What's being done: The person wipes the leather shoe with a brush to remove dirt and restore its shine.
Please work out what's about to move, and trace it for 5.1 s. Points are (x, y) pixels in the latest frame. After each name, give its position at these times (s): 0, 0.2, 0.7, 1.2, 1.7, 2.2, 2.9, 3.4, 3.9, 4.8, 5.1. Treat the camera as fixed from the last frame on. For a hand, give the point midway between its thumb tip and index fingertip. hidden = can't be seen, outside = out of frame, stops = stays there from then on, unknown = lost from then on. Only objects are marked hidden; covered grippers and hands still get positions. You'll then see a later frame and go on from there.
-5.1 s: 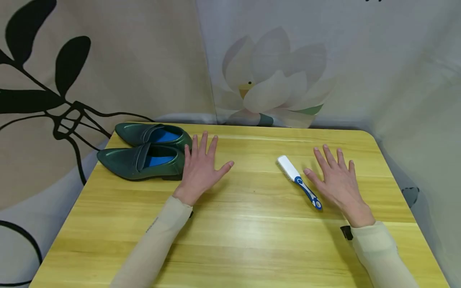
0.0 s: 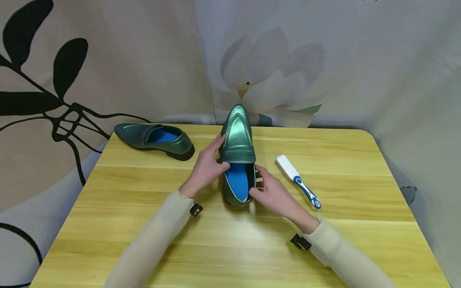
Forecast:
green leather loafer: (238, 158) (244, 163) (243, 167) (240, 167) (245, 165) (247, 162) stops
left hand: (222, 148) (230, 152) (233, 155) (228, 166) (231, 151) (238, 146) (228, 170) (226, 161) (223, 154) (226, 153) (226, 150)
right hand: (246, 175) (250, 179) (249, 176) (261, 168) (290, 162) (288, 162) (286, 170) (263, 168) (258, 160) (286, 159) (299, 178)

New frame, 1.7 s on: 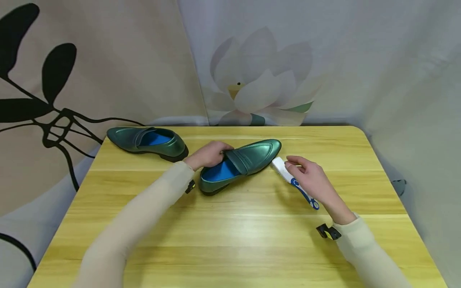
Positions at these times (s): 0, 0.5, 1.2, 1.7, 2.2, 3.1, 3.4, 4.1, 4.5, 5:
green leather loafer: (238, 165) (241, 162) (241, 161) (240, 159) (238, 160) (240, 160) (241, 160) (241, 159) (249, 158) (265, 160)
white and blue shoe brush: (294, 182) (294, 182) (294, 182) (294, 182) (294, 182) (294, 182) (294, 182) (310, 183) (328, 169) (326, 163)
left hand: (224, 151) (231, 146) (221, 170) (219, 161) (216, 155) (219, 153) (219, 151) (219, 151) (229, 150) (246, 152)
right hand: (282, 160) (280, 161) (279, 168) (256, 168) (251, 160) (278, 157) (292, 175) (303, 182) (320, 169) (320, 160)

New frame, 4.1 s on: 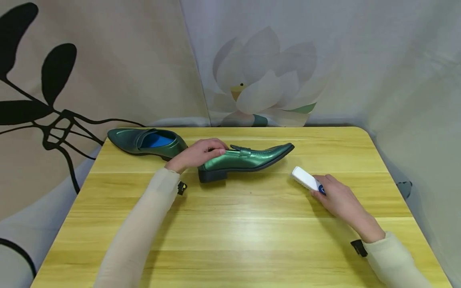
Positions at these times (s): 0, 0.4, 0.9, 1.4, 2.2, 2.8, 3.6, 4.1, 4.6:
green leather loafer: (244, 161) (252, 160) (268, 161) stops
white and blue shoe brush: (321, 189) (341, 176) (340, 171) (316, 169) (297, 172) (261, 185) (262, 181) (263, 183) (262, 194)
left hand: (222, 153) (232, 152) (249, 154) (249, 158) (238, 155) stops
right hand: (307, 184) (325, 171) (325, 162) (303, 159) (286, 161) (253, 176) (253, 173) (252, 175) (249, 187)

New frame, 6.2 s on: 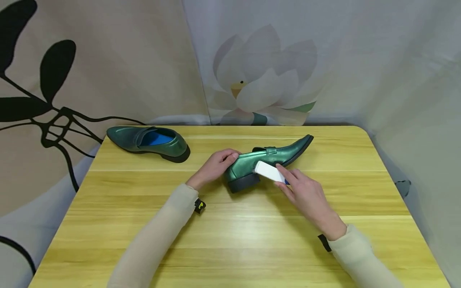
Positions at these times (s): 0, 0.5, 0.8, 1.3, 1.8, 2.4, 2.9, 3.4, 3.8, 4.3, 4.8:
white and blue shoe brush: (285, 180) (279, 177) (272, 177) (283, 174) (289, 171) (282, 177) (284, 181) (265, 185) (278, 182) (285, 183) (311, 176)
right hand: (271, 176) (266, 170) (260, 170) (270, 166) (278, 164) (269, 171) (269, 177) (250, 183) (262, 179) (272, 179) (296, 171)

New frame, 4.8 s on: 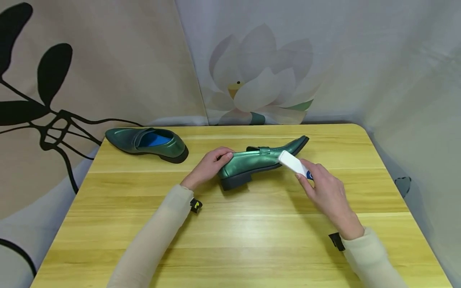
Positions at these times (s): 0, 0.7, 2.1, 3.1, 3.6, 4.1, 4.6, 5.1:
white and blue shoe brush: (308, 174) (326, 160) (327, 156) (314, 164) (301, 169) (282, 171) (272, 172) (280, 173)
right hand: (294, 170) (314, 152) (313, 149) (301, 158) (288, 163) (269, 167) (259, 167) (266, 169)

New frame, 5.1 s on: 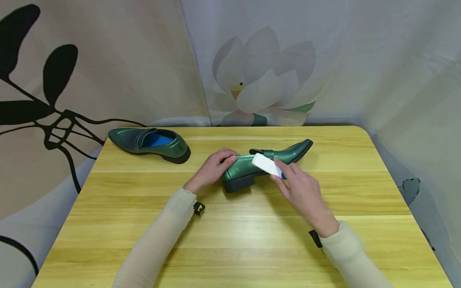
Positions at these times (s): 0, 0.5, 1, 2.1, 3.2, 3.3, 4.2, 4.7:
white and blue shoe brush: (282, 174) (276, 176) (296, 173) (302, 171) (297, 180) (296, 181) (314, 171) (334, 147)
right hand: (269, 170) (262, 172) (283, 169) (291, 164) (283, 174) (283, 176) (301, 164) (320, 144)

